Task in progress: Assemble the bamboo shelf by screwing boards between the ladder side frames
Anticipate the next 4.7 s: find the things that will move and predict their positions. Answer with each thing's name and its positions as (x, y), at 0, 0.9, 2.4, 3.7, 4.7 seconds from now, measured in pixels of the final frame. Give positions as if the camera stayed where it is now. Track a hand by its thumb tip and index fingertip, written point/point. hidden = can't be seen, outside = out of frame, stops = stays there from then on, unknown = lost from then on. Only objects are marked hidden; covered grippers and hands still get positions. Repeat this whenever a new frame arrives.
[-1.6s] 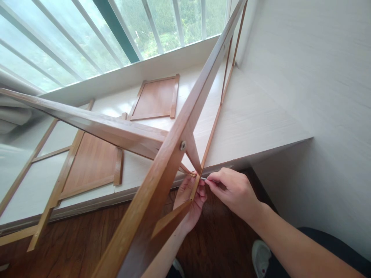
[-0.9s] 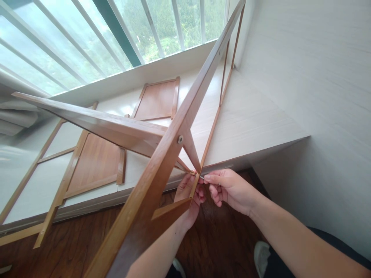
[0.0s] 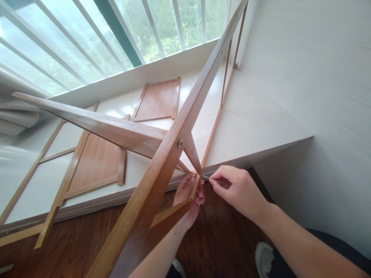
partly assembled bamboo ladder frame with shelf board: (180, 144) (178, 143) (179, 144) (168, 145) (169, 149)
right hand: (213, 180)/(215, 187) (212, 180)/(213, 190) (208, 180)/(210, 193) (207, 180)/(208, 190) (208, 181)/(212, 189)

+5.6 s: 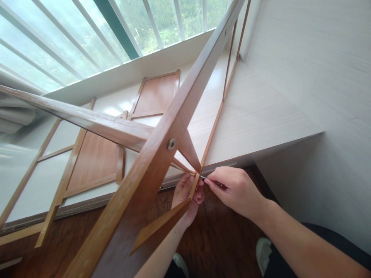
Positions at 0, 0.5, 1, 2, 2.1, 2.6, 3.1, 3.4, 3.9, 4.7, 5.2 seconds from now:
partly assembled bamboo ladder frame with shelf board: (172, 144) (174, 144) (174, 143) (172, 142) (172, 142) (174, 138) (175, 134) (174, 131) (186, 134) (184, 137) (181, 134)
right hand: (209, 179)/(213, 189) (208, 179)/(211, 188) (210, 179)/(213, 188) (207, 178)/(210, 187) (206, 179)/(209, 187) (204, 176)/(205, 187) (205, 175)/(211, 191) (208, 180)/(211, 190) (209, 181)/(210, 188) (208, 182)/(208, 187) (207, 181)/(206, 186)

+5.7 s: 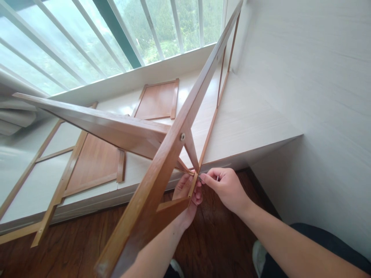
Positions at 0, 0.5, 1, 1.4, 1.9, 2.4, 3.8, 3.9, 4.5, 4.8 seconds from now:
partly assembled bamboo ladder frame with shelf board: (183, 137) (185, 142) (184, 143) (184, 143) (186, 140) (188, 141) (179, 138) (176, 139) (172, 149) (178, 151)
silver hex key: (202, 176) (202, 178) (205, 180) (206, 178) (206, 180) (205, 182) (207, 177) (207, 177) (207, 192) (209, 194)
left hand: (195, 176)/(195, 178) (195, 178)/(194, 178) (197, 178)/(194, 180) (198, 178)/(195, 180) (197, 179)/(194, 181) (194, 179)/(196, 178) (194, 180)/(194, 180) (193, 180)/(193, 179) (193, 184)/(192, 184) (194, 186)/(193, 183)
right hand: (199, 175)/(204, 186) (201, 173)/(205, 186) (204, 180)/(207, 186) (204, 178)/(207, 185) (205, 179)/(209, 187) (204, 182)/(205, 187) (205, 177)/(212, 188) (205, 180)/(209, 188) (212, 195)/(207, 195) (214, 198)/(210, 200)

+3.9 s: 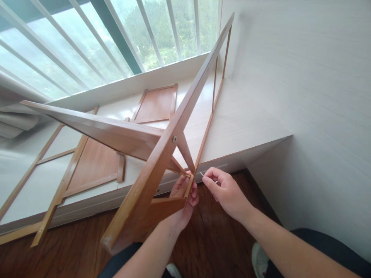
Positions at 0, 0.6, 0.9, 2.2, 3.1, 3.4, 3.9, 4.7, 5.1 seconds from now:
partly assembled bamboo ladder frame with shelf board: (174, 140) (171, 150) (176, 151) (179, 151) (165, 153) (177, 159) (180, 157) (182, 158) (175, 159)
silver hex key: (204, 175) (204, 189) (206, 192) (200, 187) (202, 188) (201, 192) (201, 190) stops
left hand: (190, 178)/(191, 178) (190, 182)/(189, 183) (191, 184)/(191, 182) (189, 184)/(190, 181) (187, 185)/(187, 185) (191, 187)/(191, 185) stops
right hand: (202, 178)/(206, 186) (208, 192)/(203, 193) (210, 195)/(206, 197) (200, 186)/(199, 194) (201, 187)/(206, 200) (202, 193)/(201, 199) (201, 191)/(201, 197) (198, 187)/(198, 198) (199, 184)/(201, 203)

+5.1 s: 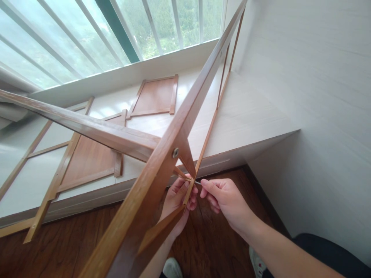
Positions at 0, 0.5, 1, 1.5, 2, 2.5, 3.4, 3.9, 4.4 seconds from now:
partly assembled bamboo ladder frame with shelf board: (175, 153) (170, 156) (176, 158) (183, 160) (186, 162) (188, 164) (181, 156) (178, 156) (175, 154)
silver hex key: (201, 184) (206, 190) (205, 186) (204, 188) (203, 191) (203, 188) (199, 184) stops
right hand: (201, 179)/(203, 198) (204, 188)/(207, 201) (204, 186)/(203, 193) (204, 188)/(202, 195) (203, 191)/(201, 199) (203, 189)/(201, 195) (198, 185)/(195, 190) (198, 182)/(194, 191) (198, 181)/(195, 191)

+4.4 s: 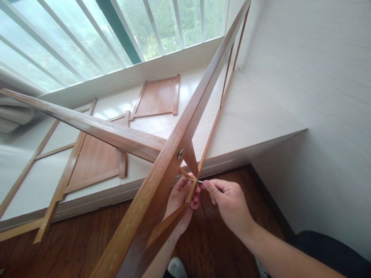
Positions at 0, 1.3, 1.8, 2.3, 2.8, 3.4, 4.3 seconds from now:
partly assembled bamboo ladder frame with shelf board: (180, 154) (180, 150) (180, 152) (180, 145) (184, 145) (173, 147) (170, 144)
right hand: (204, 182)/(200, 192) (202, 186)/(203, 189) (205, 183)/(204, 190) (204, 181)/(201, 183) (203, 182)/(205, 189) (204, 180)/(209, 197) (205, 179)/(212, 196)

